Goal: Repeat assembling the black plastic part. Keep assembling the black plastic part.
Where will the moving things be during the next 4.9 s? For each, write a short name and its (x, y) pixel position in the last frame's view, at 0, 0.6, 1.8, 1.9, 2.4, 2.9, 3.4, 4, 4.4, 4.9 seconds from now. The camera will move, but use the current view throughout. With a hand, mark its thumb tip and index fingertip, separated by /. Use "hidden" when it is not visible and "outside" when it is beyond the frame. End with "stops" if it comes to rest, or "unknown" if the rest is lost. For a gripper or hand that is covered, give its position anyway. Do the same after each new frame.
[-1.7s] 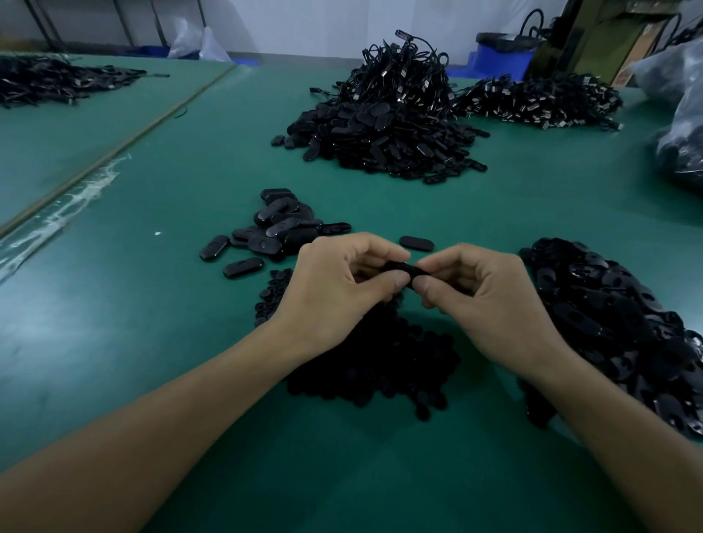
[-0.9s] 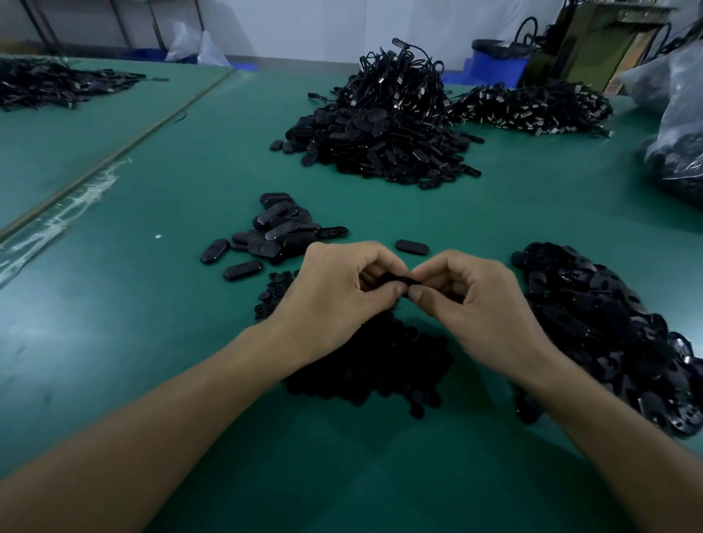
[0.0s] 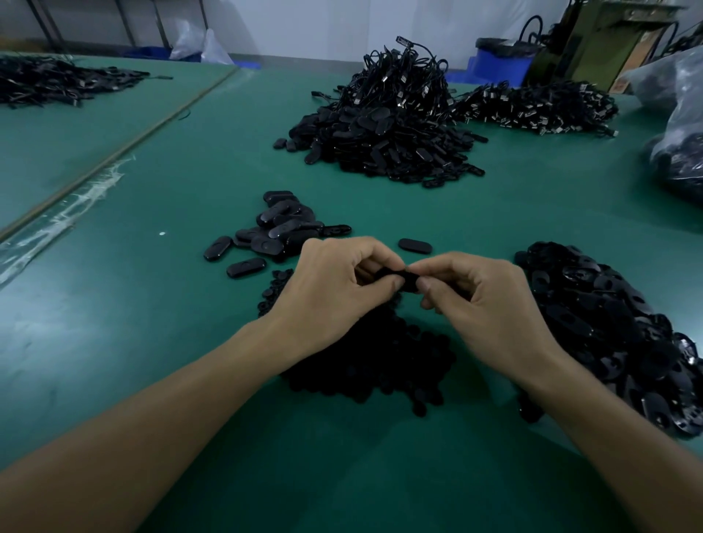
black oval plastic shell: (402, 279) (299, 222) hidden hidden hidden hidden hidden hidden hidden hidden
black oval plastic shell: hidden hidden (415, 266) (412, 266) (385, 262) (378, 244) (374, 247) (393, 260) (403, 260) (411, 268)
left hand: (395, 277)/(401, 269) (300, 225)/(295, 204) (393, 268)/(397, 259) (393, 264)/(397, 257) (374, 254)/(382, 249) (364, 241)/(373, 236) (365, 239)/(373, 233) (381, 256)/(389, 238) (389, 263)/(395, 248) (401, 270)/(413, 251)
right hand: (418, 278)/(405, 269) (496, 289)/(499, 284) (433, 273)/(441, 261) (433, 270)/(435, 255) (410, 309)/(412, 298) (404, 325)/(416, 329) (411, 292)/(419, 304) (410, 274)/(423, 257) (416, 267)/(421, 255) (418, 266)/(440, 266)

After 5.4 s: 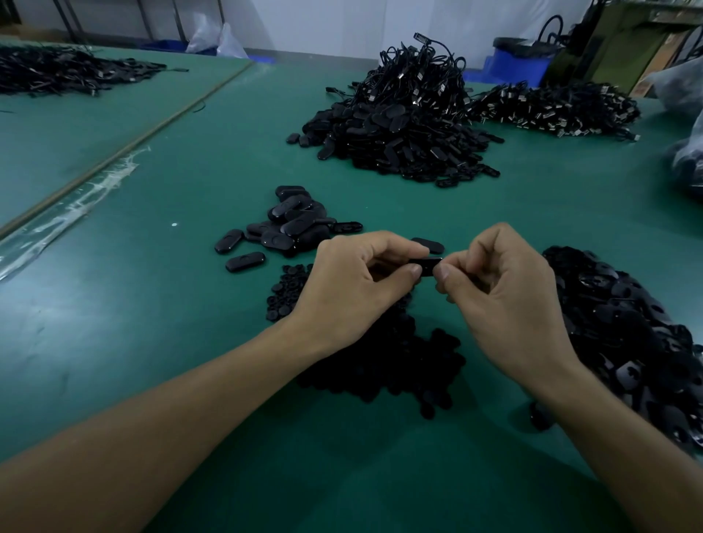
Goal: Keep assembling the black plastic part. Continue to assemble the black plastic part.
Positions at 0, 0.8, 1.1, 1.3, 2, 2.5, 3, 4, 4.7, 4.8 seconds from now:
black oval plastic shell: (425, 266) (400, 264) (399, 266) (416, 267) (417, 276) (401, 256) (306, 213) hidden hidden hidden
left hand: (413, 268)/(428, 252) (403, 269)/(408, 252) (400, 269)/(407, 252) (415, 274)/(421, 250) (420, 285)/(423, 267) (397, 258)/(402, 243) (310, 215)/(304, 202) (408, 265)/(413, 256) (420, 269)/(418, 232) (423, 271)/(419, 242)
right hand: (438, 266)/(467, 270) (439, 286)/(437, 283) (421, 282)/(424, 281) (423, 274)/(420, 257) (426, 280)/(431, 279) (439, 269)/(422, 255) (510, 297)/(494, 288) (436, 270)/(444, 254) (409, 291)/(416, 286) (416, 278)/(425, 272)

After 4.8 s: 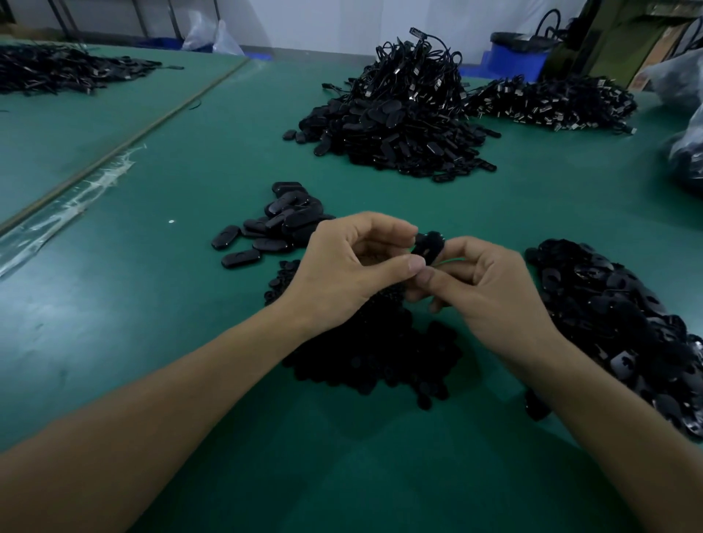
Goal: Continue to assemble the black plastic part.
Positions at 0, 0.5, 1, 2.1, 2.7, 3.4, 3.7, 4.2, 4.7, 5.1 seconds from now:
black oval plastic shell: (427, 248) (404, 229) (401, 244) (400, 248) (418, 260) (425, 262) (424, 264) (406, 267) (398, 266) (408, 266)
left hand: (418, 264)/(414, 235) (385, 234)/(396, 231) (384, 237)/(401, 225) (385, 247)/(393, 233) (405, 264)/(409, 248) (418, 269)/(425, 252) (417, 267)/(427, 255) (407, 273)/(419, 252) (399, 271)/(406, 256) (408, 271)/(413, 250)
right hand: (411, 271)/(420, 264) (427, 323)/(436, 318) (427, 314)/(430, 319) (419, 277)/(407, 274) (425, 264)/(430, 255) (431, 259)/(456, 263) (433, 265)/(469, 278) (426, 267)/(463, 281) (432, 285)/(424, 279) (418, 280)/(416, 262)

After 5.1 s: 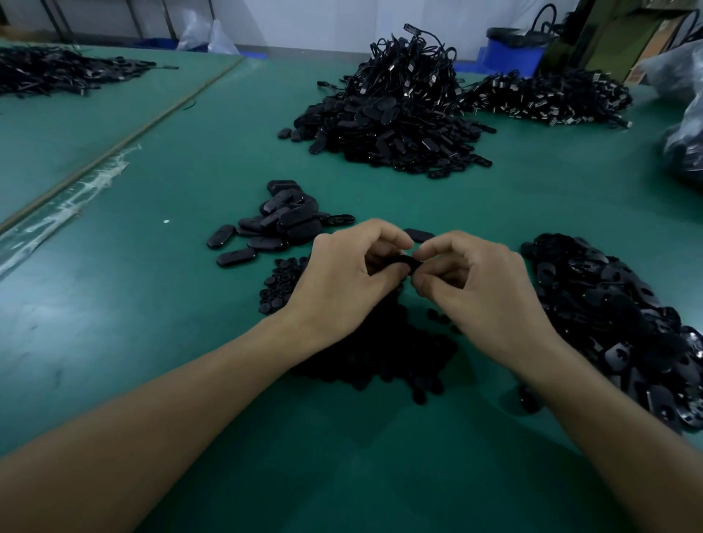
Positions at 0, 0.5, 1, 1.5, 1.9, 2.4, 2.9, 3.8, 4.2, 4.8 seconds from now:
black oval plastic shell: (402, 263) (407, 256) (408, 237) (412, 242) (413, 246) (418, 254) (417, 257) (421, 255) (412, 262) (403, 264)
left hand: (402, 268)/(407, 246) (407, 265)/(407, 241) (399, 252)/(395, 231) (401, 256)/(403, 235) (410, 260)/(414, 237) (410, 260)/(421, 237) (405, 253)/(422, 238) (406, 253)/(421, 238) (406, 258)/(422, 238) (403, 264)/(417, 247)
right hand: (413, 277)/(410, 258) (418, 265)/(418, 257) (430, 245)/(421, 234) (422, 250)/(436, 233) (420, 256)/(424, 250) (423, 262)/(451, 254) (427, 264)/(448, 258) (430, 263)/(448, 254) (429, 266)/(450, 265) (419, 266)/(448, 270)

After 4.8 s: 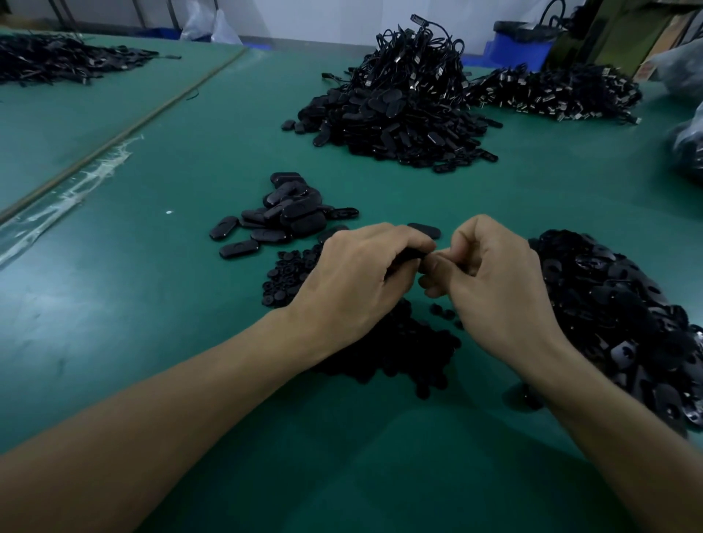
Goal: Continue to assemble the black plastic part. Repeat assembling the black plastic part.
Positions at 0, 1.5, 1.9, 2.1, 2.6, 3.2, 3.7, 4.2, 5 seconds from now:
black oval plastic shell: (409, 257) (415, 250) (415, 244) (356, 200) (301, 200) hidden hidden hidden hidden
black oval plastic shell: hidden hidden hidden (476, 302) (486, 291) (432, 265) (425, 242) (401, 224) (394, 233)
left hand: (408, 257)/(423, 240) (418, 260)/(424, 239) (409, 246)/(415, 233) (353, 204)/(352, 187) (301, 202)/(289, 189) (419, 241)/(420, 256) (414, 251)/(416, 243) (388, 229)/(393, 214) (385, 231)/(387, 220)
right hand: (425, 259)/(455, 263) (424, 256)/(426, 251) (437, 247)/(423, 233) (449, 262)/(438, 246) (451, 300)/(472, 280) (416, 273)/(428, 257) (430, 245)/(437, 229) (422, 267)/(420, 254) (404, 301)/(386, 293)

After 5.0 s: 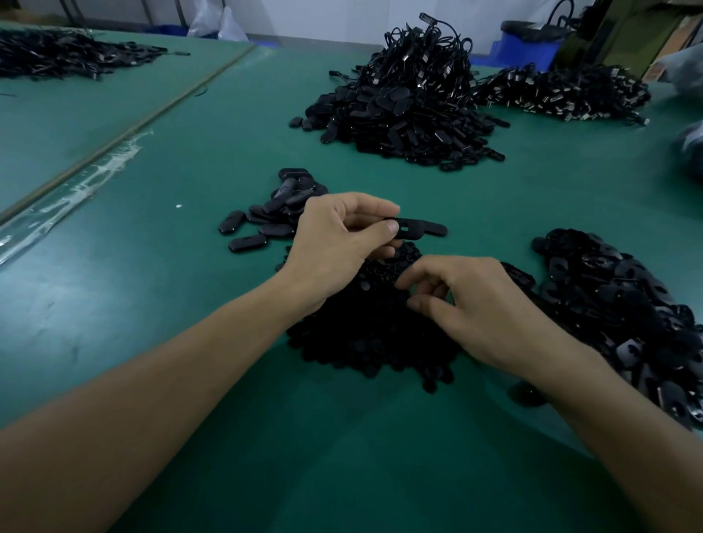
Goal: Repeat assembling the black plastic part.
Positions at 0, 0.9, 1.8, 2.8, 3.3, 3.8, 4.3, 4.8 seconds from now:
black oval plastic shell: (403, 229) (409, 238) (428, 248) (411, 257) (421, 251) (422, 257) (417, 250) (316, 194)
left hand: (393, 227)/(396, 216) (399, 238)/(402, 227) (421, 257)/(429, 238) (408, 263)/(425, 254) (419, 255)/(426, 228) (418, 261)/(425, 245) (418, 258)/(423, 239) (311, 201)/(318, 188)
right hand: (411, 296)/(394, 288) (437, 260)/(423, 262) (433, 254)/(438, 249) (436, 270)/(436, 272) (425, 262)/(427, 248) (427, 263)/(433, 256) (429, 255)/(429, 246) (504, 269)/(502, 258)

